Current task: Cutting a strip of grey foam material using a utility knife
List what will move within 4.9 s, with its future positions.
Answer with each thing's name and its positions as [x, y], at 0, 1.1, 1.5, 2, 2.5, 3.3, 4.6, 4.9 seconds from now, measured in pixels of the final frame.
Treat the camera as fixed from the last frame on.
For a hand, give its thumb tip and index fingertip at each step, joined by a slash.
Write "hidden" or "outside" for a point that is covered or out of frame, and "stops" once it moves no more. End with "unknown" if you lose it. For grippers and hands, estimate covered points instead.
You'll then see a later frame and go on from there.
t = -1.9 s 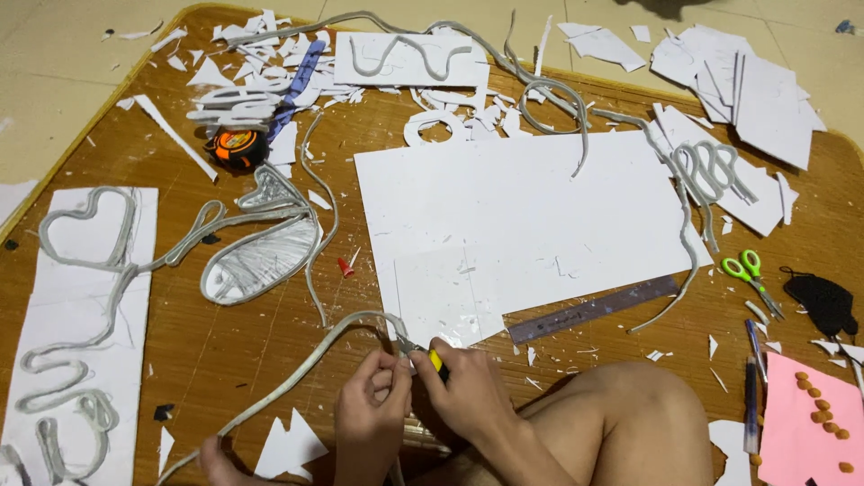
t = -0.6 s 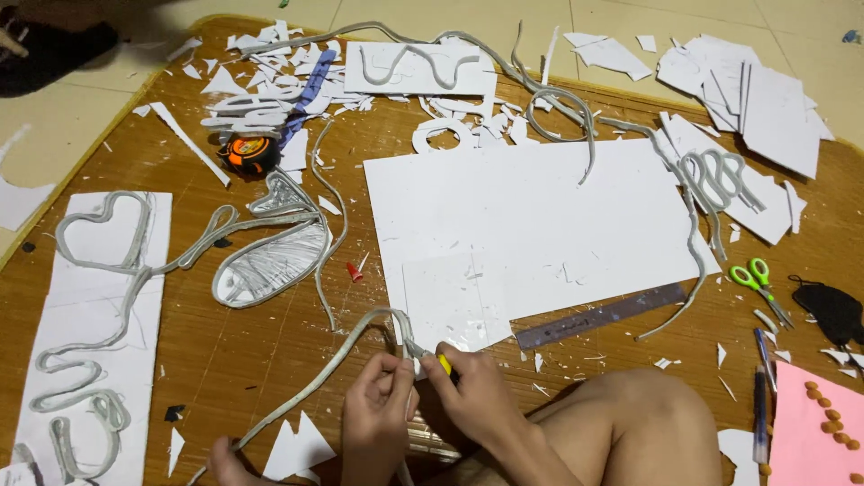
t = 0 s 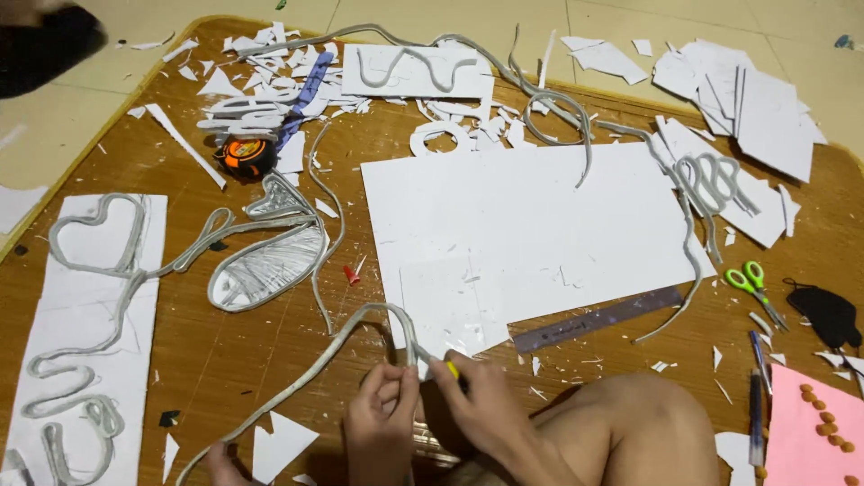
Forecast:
grey foam strip: [402, 316] [407, 333] [439, 332] [399, 326] [388, 325] [416, 335] [399, 337] [406, 326]
yellow and black utility knife: [452, 370] [444, 366] [466, 351] [431, 368] [430, 371] [432, 370] [420, 368] [425, 364]
left hand: [414, 370]/[414, 390] [420, 372]/[414, 394] [410, 399]/[433, 399] [416, 375]/[411, 391] [403, 369]/[398, 386] [420, 377]/[420, 368] [401, 355]/[404, 363] [411, 352]/[411, 361]
right hand: [432, 361]/[446, 396] [423, 361]/[443, 389] [461, 317]/[459, 358] [423, 355]/[430, 390] [417, 359]/[418, 392] [427, 349]/[430, 395] [415, 352]/[415, 393] [421, 348]/[411, 380]

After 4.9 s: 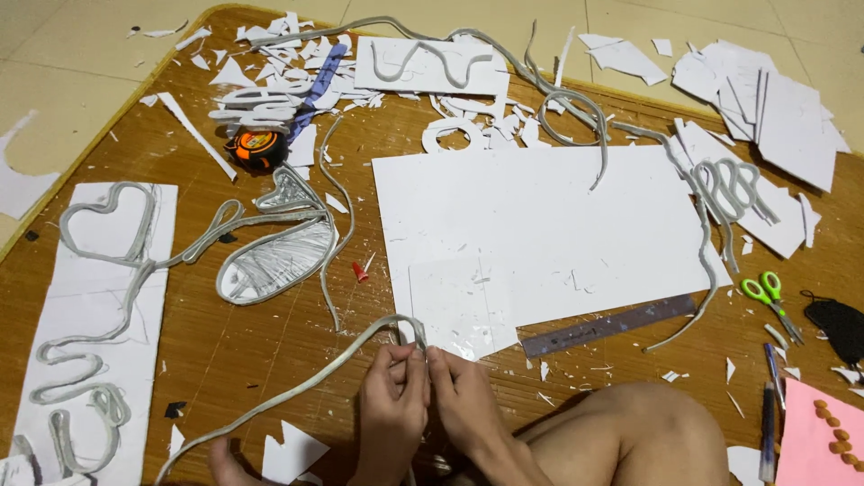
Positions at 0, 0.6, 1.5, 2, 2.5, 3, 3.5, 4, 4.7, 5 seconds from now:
grey foam strip: [413, 328] [414, 329] [413, 336] [431, 335] [416, 338] stops
yellow and black utility knife: [432, 367] [434, 369] [432, 371] [448, 356] [443, 371] [443, 366] [439, 366] [438, 360] [439, 375] [439, 373]
left hand: [418, 355]/[418, 364] [416, 352]/[417, 363] [411, 359]/[412, 366] [429, 365]/[428, 367] [406, 352]/[407, 378] [409, 353]/[408, 381] [407, 354]/[404, 383] [406, 352]/[403, 367] [396, 341]/[403, 381] [402, 344]/[406, 378]
right hand: [428, 351]/[417, 382] [429, 353]/[424, 390] [425, 358]/[414, 387] [448, 342]/[439, 380] [422, 366]/[435, 382] [418, 361]/[439, 371] [416, 360]/[439, 374] [414, 354]/[435, 373] [414, 370]/[433, 385] [415, 369]/[436, 389]

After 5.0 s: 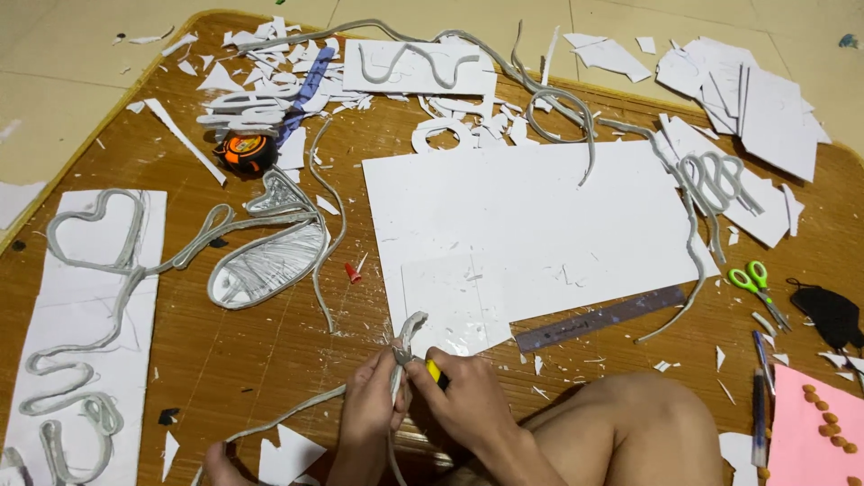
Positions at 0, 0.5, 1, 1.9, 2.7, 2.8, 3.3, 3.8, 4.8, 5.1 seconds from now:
grey foam strip: [406, 335] [409, 329] [412, 334] [408, 330] [422, 338] [422, 335] [422, 336] [422, 326] [367, 321] [400, 323]
yellow and black utility knife: [433, 370] [440, 360] [442, 360] [440, 363] [447, 367] [446, 365] [451, 359] [446, 352] [459, 362] [467, 350]
left hand: [396, 342]/[401, 376] [401, 349]/[412, 381] [400, 350]/[403, 387] [403, 354]/[410, 381] [418, 361]/[405, 384] [414, 358]/[405, 382] [408, 355]/[401, 393] [407, 355]/[410, 389] [366, 350]/[368, 374] [377, 356]/[401, 371]
right hand: [410, 366]/[431, 386] [418, 350]/[428, 378] [419, 355]/[440, 381] [417, 359]/[434, 385] [424, 363]/[444, 365] [421, 360]/[446, 371] [426, 352]/[438, 342] [422, 351]/[439, 336] [433, 356]/[456, 380] [451, 342]/[463, 360]

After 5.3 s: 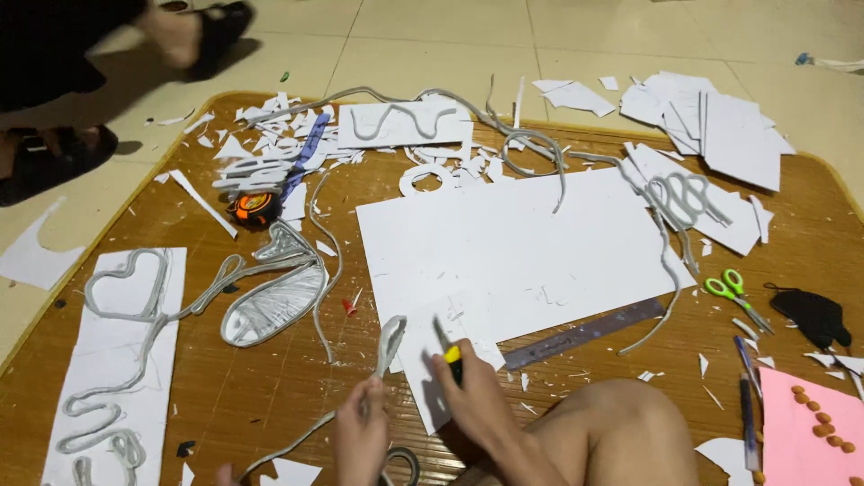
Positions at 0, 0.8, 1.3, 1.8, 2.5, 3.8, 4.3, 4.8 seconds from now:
grey foam strip: [389, 344] [404, 366] [383, 369] [386, 362] [384, 355] [398, 359] stops
yellow and black utility knife: [452, 356] [423, 385] [420, 385] [421, 385] [420, 378] [418, 377] [425, 380] [420, 374]
left hand: [379, 383]/[394, 393] [389, 397]/[402, 423] [370, 383]/[393, 410] [371, 383]/[390, 392] [380, 377]/[388, 385] [345, 458]/[326, 418] [399, 381]/[405, 384] [398, 374]/[410, 382]
right hand: [432, 358]/[438, 368] [405, 385]/[420, 379] [400, 381]/[418, 381] [403, 381]/[417, 390] [399, 381]/[413, 385] [398, 376]/[413, 390] [406, 376]/[419, 390] [400, 370]/[420, 378]

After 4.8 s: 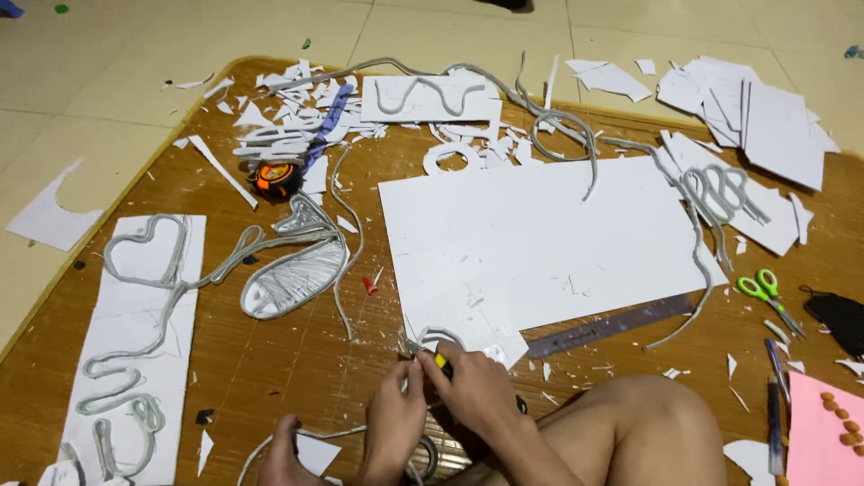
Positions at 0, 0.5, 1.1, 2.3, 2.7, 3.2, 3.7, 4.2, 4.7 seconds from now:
yellow and black utility knife: [440, 362] [441, 369] [454, 366] [438, 362] [455, 388] [455, 368] [451, 363] stops
left hand: [417, 361]/[428, 370] [411, 367]/[419, 367] [405, 369]/[425, 389] [406, 370]/[424, 388] [405, 369]/[417, 375] [414, 369]/[427, 385] [411, 367]/[426, 393] [413, 369]/[427, 386] [417, 372]/[429, 379]
right hand: [420, 357]/[439, 366] [421, 366]/[436, 378] [431, 363]/[443, 383] [415, 367]/[444, 375] [434, 388]/[457, 390] [434, 365]/[460, 380] [429, 365]/[452, 364] [439, 362]/[454, 367] [436, 355]/[450, 361]

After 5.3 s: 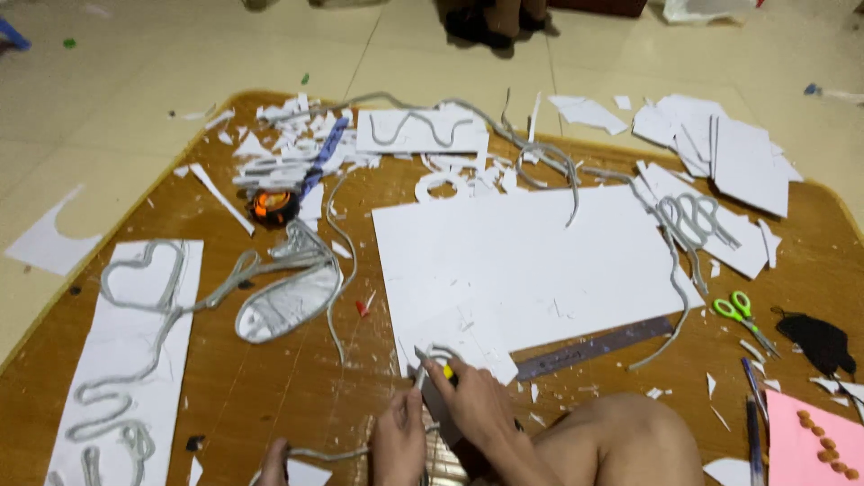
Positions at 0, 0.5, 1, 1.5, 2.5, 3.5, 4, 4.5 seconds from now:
yellow and black utility knife: [447, 373] [442, 375] [428, 378] [415, 379] [422, 374] [426, 379] [424, 386] [436, 394]
left hand: [413, 389]/[424, 398] [416, 390]/[420, 408] [421, 380]/[430, 389] [412, 379]/[412, 402] [415, 375]/[424, 387] [415, 380]/[425, 393] [405, 378]/[420, 380] [415, 388]/[427, 398]
right hand: [425, 360]/[441, 370] [434, 363]/[428, 384] [428, 376]/[419, 404] [423, 375]/[416, 405] [424, 367]/[418, 398] [424, 374]/[425, 403] [419, 372]/[408, 403] [422, 382]/[426, 407]

